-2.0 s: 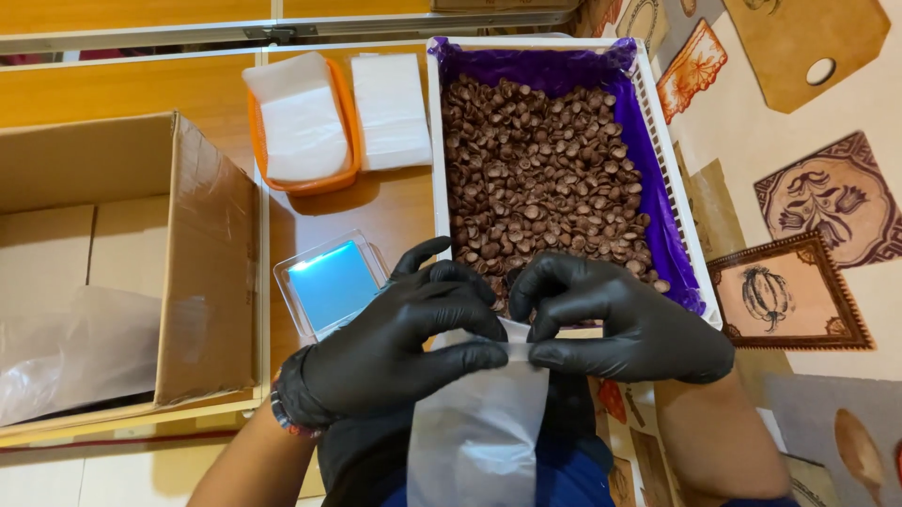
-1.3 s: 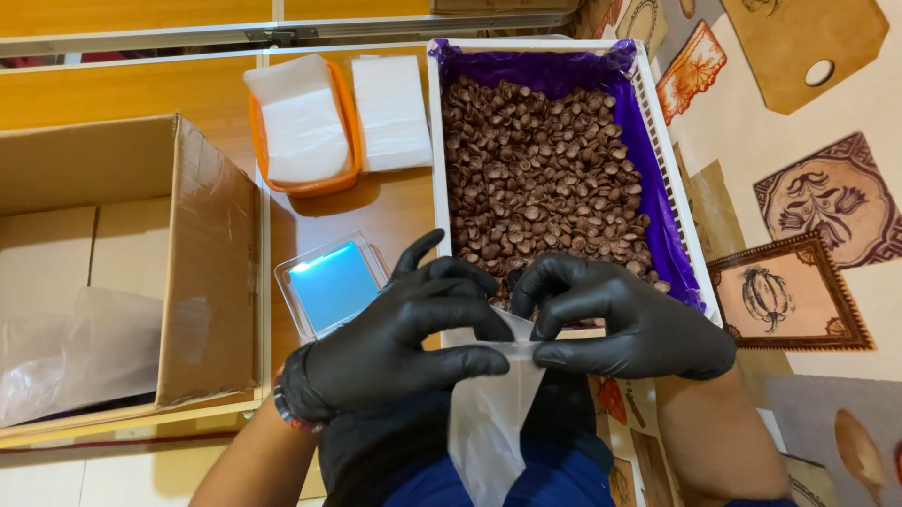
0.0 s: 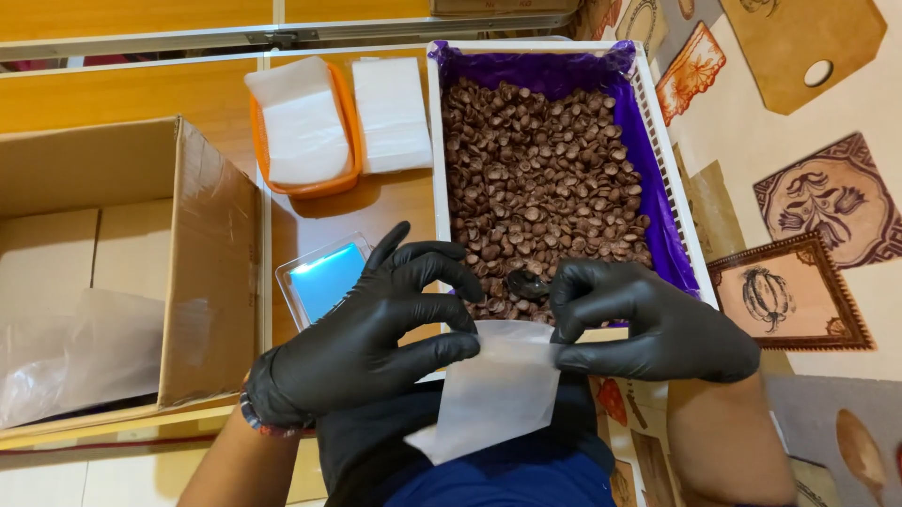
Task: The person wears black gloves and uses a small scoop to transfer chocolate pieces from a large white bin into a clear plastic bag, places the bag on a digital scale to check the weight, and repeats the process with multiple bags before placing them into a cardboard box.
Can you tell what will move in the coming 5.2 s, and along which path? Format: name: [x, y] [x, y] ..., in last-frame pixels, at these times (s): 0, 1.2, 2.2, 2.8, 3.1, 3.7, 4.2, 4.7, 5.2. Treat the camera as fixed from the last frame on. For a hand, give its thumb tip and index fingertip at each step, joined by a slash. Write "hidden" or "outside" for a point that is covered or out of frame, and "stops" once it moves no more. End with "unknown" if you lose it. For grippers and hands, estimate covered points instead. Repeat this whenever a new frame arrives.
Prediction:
clear plastic bag: [496, 387] [503, 396] [505, 266] [565, 194] [554, 238] [567, 208] [530, 145] [532, 197] [519, 165]
small black plastic scoop: [528, 286] [528, 286] [528, 286] [528, 286] [528, 286] [528, 286] [550, 280] [543, 269] [518, 261]
left hand: [470, 350]/[477, 341] [497, 384]/[504, 342] [447, 314]/[441, 322] [471, 236]/[467, 178] [527, 277]/[514, 165] [522, 223]/[532, 224] [494, 172]/[503, 180] [485, 189]/[495, 196] [478, 176]/[482, 172]
right hand: [555, 362]/[561, 365] [538, 374]/[536, 375] [599, 257]/[604, 258] [651, 216]/[654, 212] [595, 259]/[578, 244] [563, 281]/[557, 239] [574, 266]/[571, 248] [565, 283]/[560, 270] [540, 273]/[524, 264]

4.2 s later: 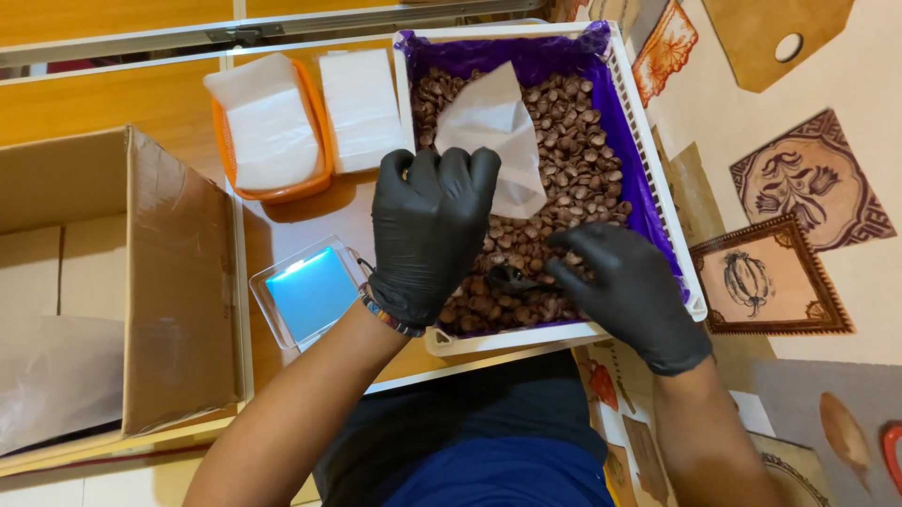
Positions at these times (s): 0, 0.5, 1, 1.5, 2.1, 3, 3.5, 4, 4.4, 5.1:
clear plastic bag: [493, 138] [501, 192] [484, 159] [498, 190] [510, 179] [526, 181] [525, 188] [524, 191] [525, 194] [551, 202]
small black plastic scoop: [519, 280] [517, 266] [496, 258] [497, 270] [549, 226] [580, 248] [529, 290] [499, 290] [503, 277] [562, 215]
left hand: [457, 169]/[467, 177] [452, 185]/[462, 193] [444, 172]/[446, 169] [457, 194]/[466, 193] [491, 211]/[501, 203] [496, 185]/[492, 173] [497, 191]/[494, 177] [495, 192]/[491, 179] [496, 177]/[493, 170] [543, 200]/[524, 203]
right hand: [549, 260]/[546, 241] [543, 276]/[537, 263] [518, 266]/[503, 258] [511, 284]/[497, 276] [589, 243]/[573, 234] [608, 259]/[597, 241] [531, 298]/[515, 286] [509, 301]/[500, 296] [516, 281]/[499, 275] [599, 219]/[588, 217]

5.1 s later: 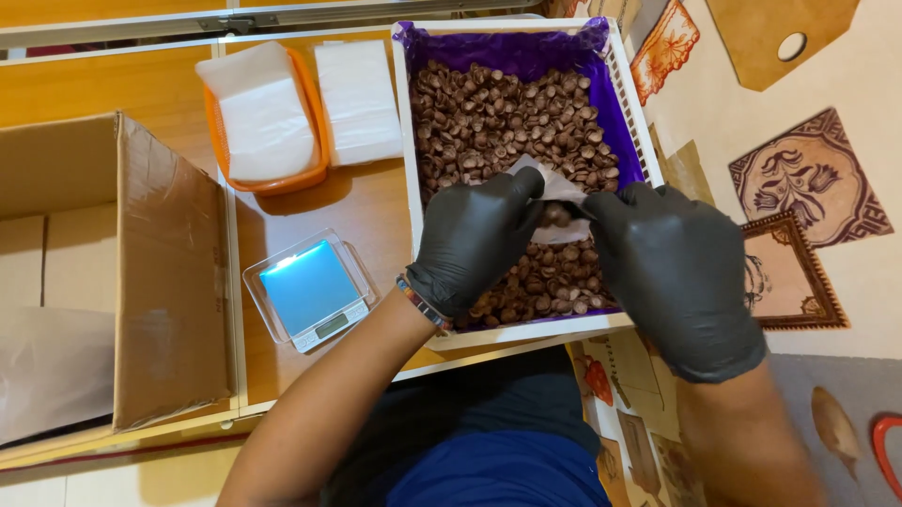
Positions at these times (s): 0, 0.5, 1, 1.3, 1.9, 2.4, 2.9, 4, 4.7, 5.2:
clear plastic bag: [554, 197] [537, 175] [533, 180] [529, 183] [528, 189] [543, 187] [554, 183] [527, 187] [530, 192] [541, 194]
small black plastic scoop: [564, 211] [581, 242] [486, 253] [497, 275] [488, 272] [531, 260] [573, 202] [527, 281] [489, 286] [544, 243]
left hand: [545, 195]/[526, 199] [505, 169]/[499, 171] [501, 172]/[501, 164] [498, 173]/[499, 166] [495, 177]/[497, 169] [514, 174]/[520, 166] [543, 184]/[535, 187] [494, 172]/[494, 163] [498, 172]/[498, 164] [513, 163]/[513, 164]
right hand: [601, 215]/[590, 213] [605, 256]/[593, 255] [496, 274]/[492, 267] [510, 289]/[504, 287] [493, 285]/[482, 287] [557, 258]/[531, 255] [599, 211]/[595, 205] [542, 287]/[542, 286] [487, 291]/[496, 305] [578, 249]/[555, 242]

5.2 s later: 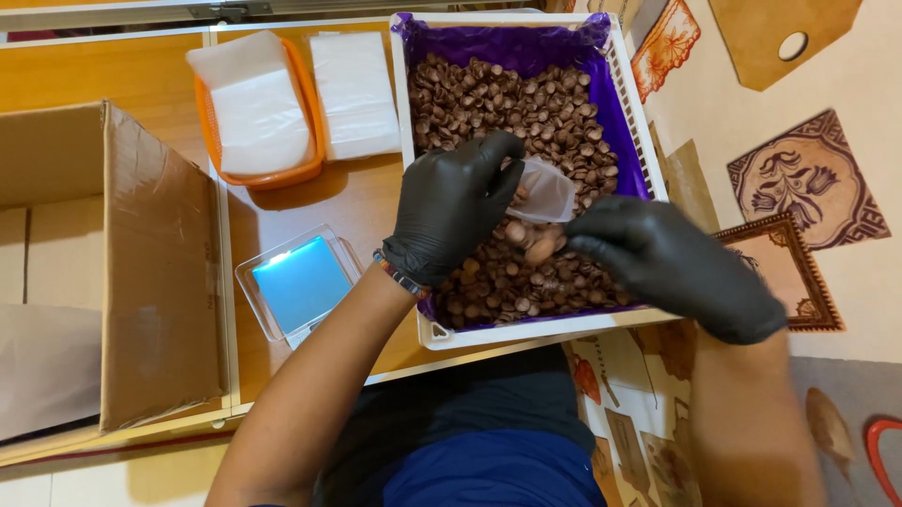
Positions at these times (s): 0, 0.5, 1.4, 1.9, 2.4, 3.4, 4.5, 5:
clear plastic bag: [541, 192] [554, 183] [540, 174] [532, 188] [540, 195] [536, 192] [411, 176] [425, 250]
small black plastic scoop: [543, 241] [562, 171] [519, 221] [484, 269] [489, 270] [573, 174] [522, 210] [460, 291]
left hand: [513, 160]/[513, 160] [526, 158]/[522, 158] [505, 149]/[505, 145] [502, 167]/[503, 157] [514, 184]/[515, 171] [510, 155]/[513, 158] [353, 141]/[350, 161] [386, 245]/[388, 250]
right hand: [577, 248]/[554, 240] [590, 178]/[598, 174] [535, 250]/[529, 233] [494, 278]/[484, 275] [493, 281]/[482, 279] [616, 178]/[595, 152] [555, 229]/[532, 202] [472, 280]/[439, 252]

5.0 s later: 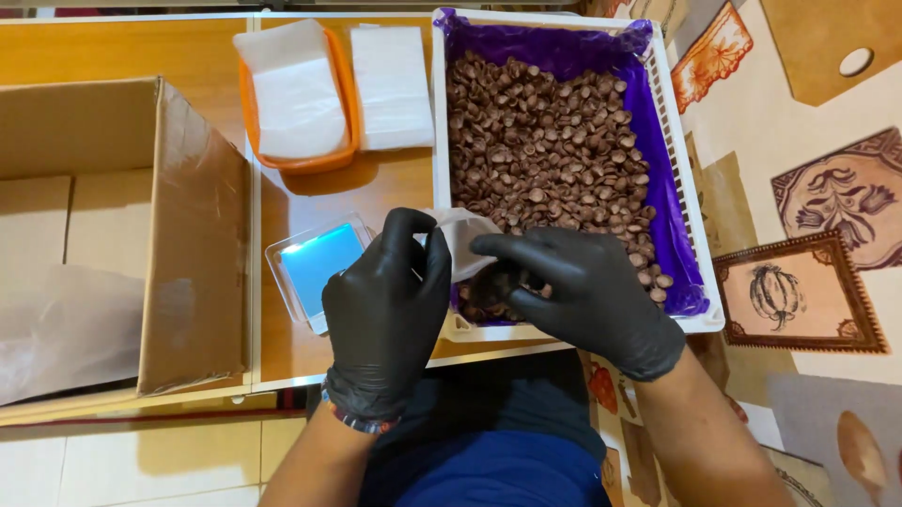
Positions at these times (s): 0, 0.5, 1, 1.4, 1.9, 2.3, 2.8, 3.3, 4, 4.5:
clear plastic bag: [462, 242] [409, 248] [387, 264] [414, 288] [396, 272] [408, 268] [417, 270] [405, 266] [414, 273] [421, 270]
small black plastic scoop: [493, 286] [434, 247] [434, 309] [486, 349] [509, 326] [512, 359] [584, 168] [497, 200] [570, 228] [534, 275]
left hand: [425, 234]/[427, 239] [337, 277]/[365, 315] [351, 297]/[386, 303] [352, 286]/[378, 267] [341, 273]/[360, 268] [354, 267]/[370, 260] [368, 272]/[384, 263] [351, 261]/[371, 249] [361, 275]/[378, 266] [369, 281]/[386, 267]
right hand: [506, 276]/[477, 245] [439, 244]/[426, 243] [452, 290]/[419, 284] [480, 325]/[470, 316] [505, 324]/[493, 292] [517, 353]/[515, 334] [598, 182]/[597, 172] [511, 219]/[504, 204] [589, 240]/[574, 224] [542, 284]/[529, 272]

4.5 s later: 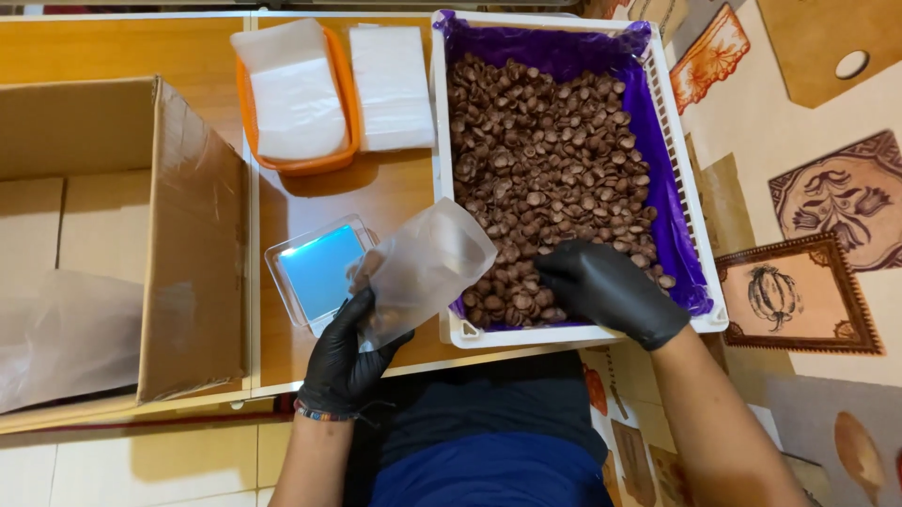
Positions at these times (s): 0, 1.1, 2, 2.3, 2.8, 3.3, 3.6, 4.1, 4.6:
clear plastic bag: [420, 270] [454, 276] [424, 275] [423, 271] [420, 273] [444, 269] [455, 265] [446, 260] [421, 263]
small black plastic scoop: [533, 275] [536, 216] [542, 278] [525, 282] [519, 274] [556, 218] [523, 213] [569, 204] [501, 208]
left hand: [369, 282]/[385, 268] [399, 289]/[408, 256] [370, 287]/[380, 257] [372, 283]/[382, 255] [364, 277]/[382, 264] [394, 277]/[400, 244] [407, 280]/[406, 247] [392, 275]/[405, 245] [361, 269]/[381, 254]
right hand: [541, 283]/[527, 271] [553, 224]/[538, 214] [559, 285]/[538, 273] [545, 295]/[519, 275] [538, 283]/[515, 272] [607, 225]/[572, 207] [579, 221]/[542, 212] [612, 222]/[589, 202] [528, 216]/[514, 206]

